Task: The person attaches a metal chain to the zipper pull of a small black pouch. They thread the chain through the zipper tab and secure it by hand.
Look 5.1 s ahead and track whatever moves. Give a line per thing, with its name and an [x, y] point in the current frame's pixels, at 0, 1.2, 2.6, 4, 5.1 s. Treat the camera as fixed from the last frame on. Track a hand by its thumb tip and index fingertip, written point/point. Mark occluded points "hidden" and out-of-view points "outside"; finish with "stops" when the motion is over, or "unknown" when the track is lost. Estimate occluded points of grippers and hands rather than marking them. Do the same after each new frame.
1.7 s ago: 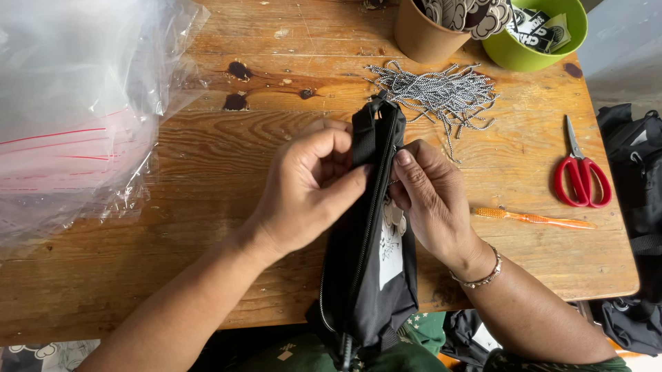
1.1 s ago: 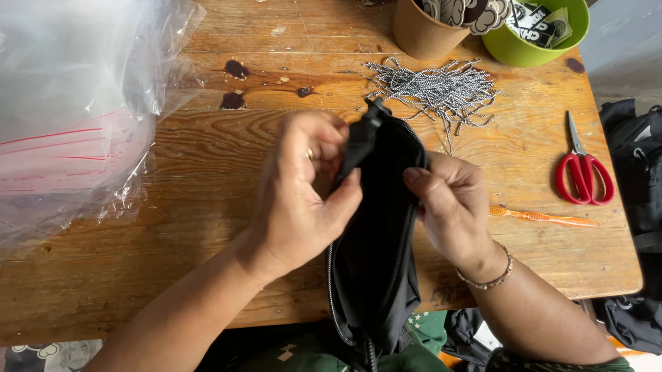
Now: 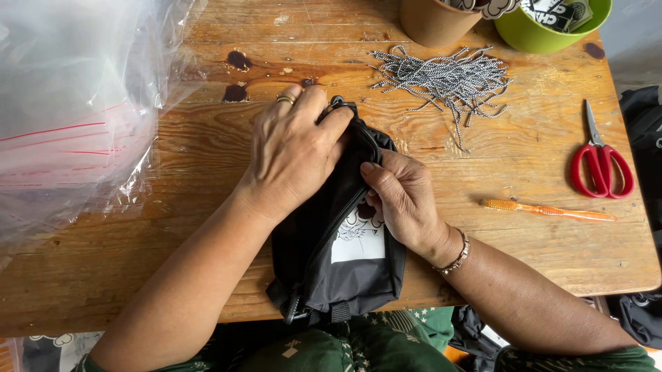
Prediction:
black zip pouch with white label and skull tag: [339, 225] [336, 218] [338, 218] [349, 197] [368, 157]
left hand: [338, 128]/[345, 116] [339, 127]/[349, 120] [311, 121]/[336, 119] [330, 209]/[258, 226] [317, 220]/[335, 169]
right hand: [366, 164]/[376, 193] [341, 179]/[344, 187] [330, 218]/[322, 199] [390, 152]/[371, 143] [365, 160]/[365, 129]

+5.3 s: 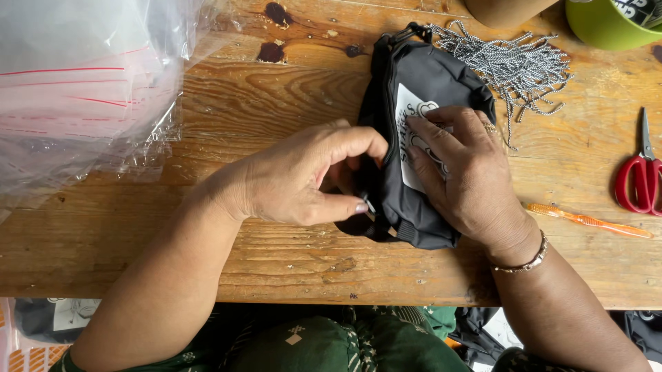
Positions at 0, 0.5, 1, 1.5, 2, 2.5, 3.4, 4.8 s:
black zip pouch with white label and skull tag: [426, 143] [424, 141] [425, 135] [416, 133] [412, 131] [414, 129] [412, 126] [423, 122]
left hand: [363, 210]/[381, 174] [356, 191]/[405, 169] [374, 189]/[350, 183] [363, 184]/[363, 190] [360, 185]/[373, 182] [378, 187]/[386, 180] [356, 181]/[397, 159] [377, 172]/[394, 172]
right hand: [412, 150]/[410, 118] [382, 238]/[418, 155] [389, 206]/[401, 185] [389, 204]/[402, 187] [398, 197]/[403, 182] [400, 197]/[406, 180] [405, 186]/[397, 166] [415, 165]/[443, 142]

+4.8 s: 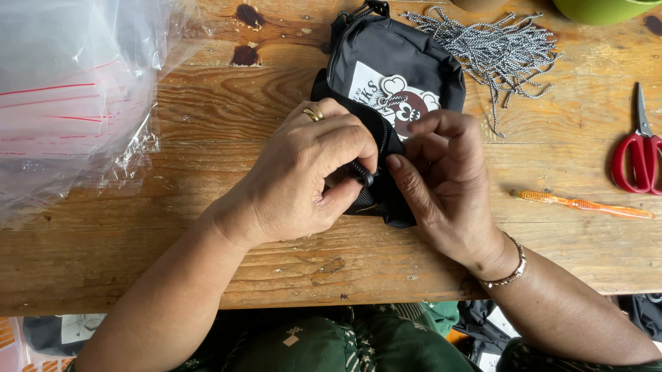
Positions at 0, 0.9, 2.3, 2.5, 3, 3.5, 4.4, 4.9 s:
black zip pouch with white label and skull tag: [394, 116] [403, 109] [416, 107] [415, 106] [410, 106] [412, 113] [439, 130] [442, 137]
left hand: [351, 170]/[366, 170] [351, 156]/[355, 152] [361, 172]/[364, 171] [354, 177]/[365, 169] [358, 190]/[364, 148] [351, 133]/[345, 194] [323, 184]/[332, 141] [328, 151]/[332, 121]
right hand: [391, 160]/[418, 134] [375, 180]/[386, 130] [379, 189]/[380, 164] [381, 193]/[383, 165] [391, 182]/[402, 169] [391, 184]/[394, 177] [415, 164]/[426, 169] [394, 152]/[395, 166]

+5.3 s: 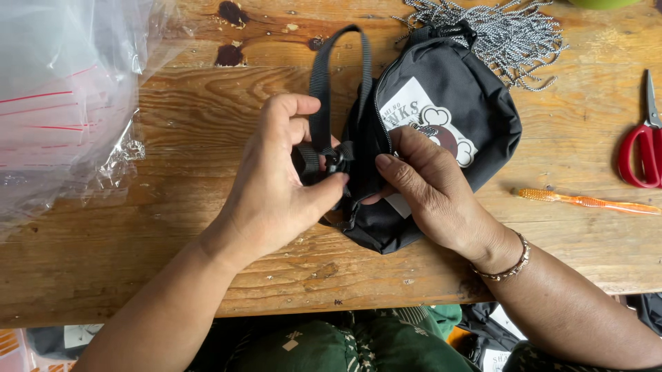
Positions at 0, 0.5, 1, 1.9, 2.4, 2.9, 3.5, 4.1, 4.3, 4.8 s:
black zip pouch with white label and skull tag: [430, 141] [441, 152] [441, 152] [435, 155] [428, 158] [432, 154] [430, 155] [430, 168] [435, 169] [435, 173]
orange toothbrush: [588, 200] [588, 200] [588, 200] [588, 200] [588, 200] [588, 200] [588, 200] [597, 208] [597, 210] [600, 212]
left hand: [341, 177]/[318, 110] [349, 186]/[339, 109] [360, 196]/[334, 107] [329, 120]/[317, 118] [355, 171]/[325, 83] [346, 171]/[340, 125] [357, 176]/[356, 140] [357, 160]/[329, 164] [344, 165]/[330, 165] [331, 162]/[327, 149]
right hand: [378, 159]/[377, 167] [356, 188]/[358, 147] [374, 165]/[368, 146] [389, 161]/[369, 158] [371, 173]/[378, 175] [389, 158]/[386, 164] [378, 165]/[376, 162] [380, 180]/[368, 150] [364, 196]/[367, 163] [345, 207]/[355, 150]

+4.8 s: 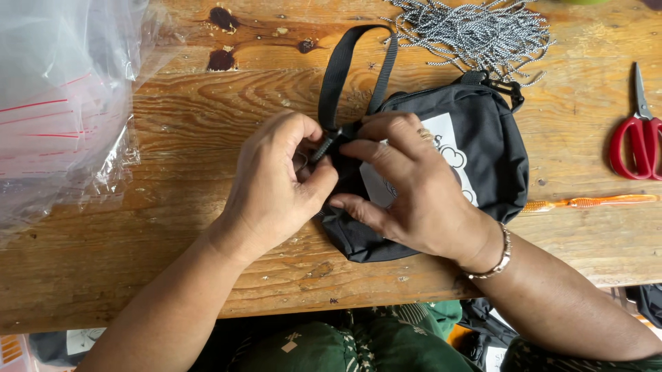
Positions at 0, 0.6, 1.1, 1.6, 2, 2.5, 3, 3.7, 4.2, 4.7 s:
black zip pouch with white label and skull tag: [424, 169] [419, 172] [416, 180] [411, 189] [406, 191] [385, 225] [384, 223] [372, 201] [362, 211] [371, 188]
orange toothbrush: [585, 203] [593, 202] [601, 201] [601, 201] [601, 201] [609, 196] [585, 207] stops
left hand: [322, 161]/[318, 149] [354, 170]/[322, 122] [346, 171]/[351, 155] [330, 181]/[337, 168] [350, 180]/[336, 167] [356, 176]/[345, 142] [363, 180]/[317, 169] [319, 164]/[303, 139] [347, 185]/[307, 191] [341, 166]/[328, 148]
right hand: [336, 204]/[344, 149] [427, 196]/[451, 119] [422, 208]/[429, 142] [452, 141]/[451, 87] [378, 164]/[341, 80] [359, 176]/[391, 164] [363, 169]/[350, 152] [429, 148]/[425, 102] [407, 125]/[412, 101] [423, 96]/[432, 86]

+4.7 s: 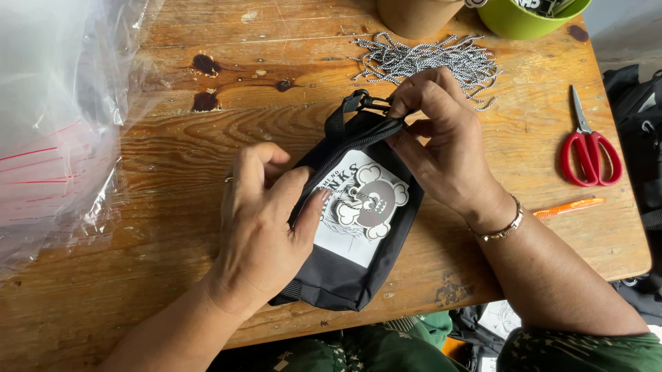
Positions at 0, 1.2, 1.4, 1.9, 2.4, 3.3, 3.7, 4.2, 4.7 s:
black zip pouch with white label and skull tag: [350, 212] [346, 233] [344, 247] [346, 259] [337, 262] [335, 249] [357, 246] [360, 232] [365, 234]
left hand: [321, 193]/[308, 178] [359, 189]/[343, 137] [344, 166]/[339, 159] [330, 185]/[341, 174] [343, 214]/[337, 195] [325, 201]/[324, 193] [308, 199]/[321, 172] [325, 207]/[331, 184] [306, 197]/[319, 161]
right hand: [391, 127]/[396, 120] [365, 159]/[356, 146] [355, 167]/[353, 144] [359, 166]/[362, 161] [359, 193]/[352, 183] [347, 222]/[344, 190] [360, 197]/[349, 188] [347, 220]/[363, 208] [336, 220]/[341, 211]

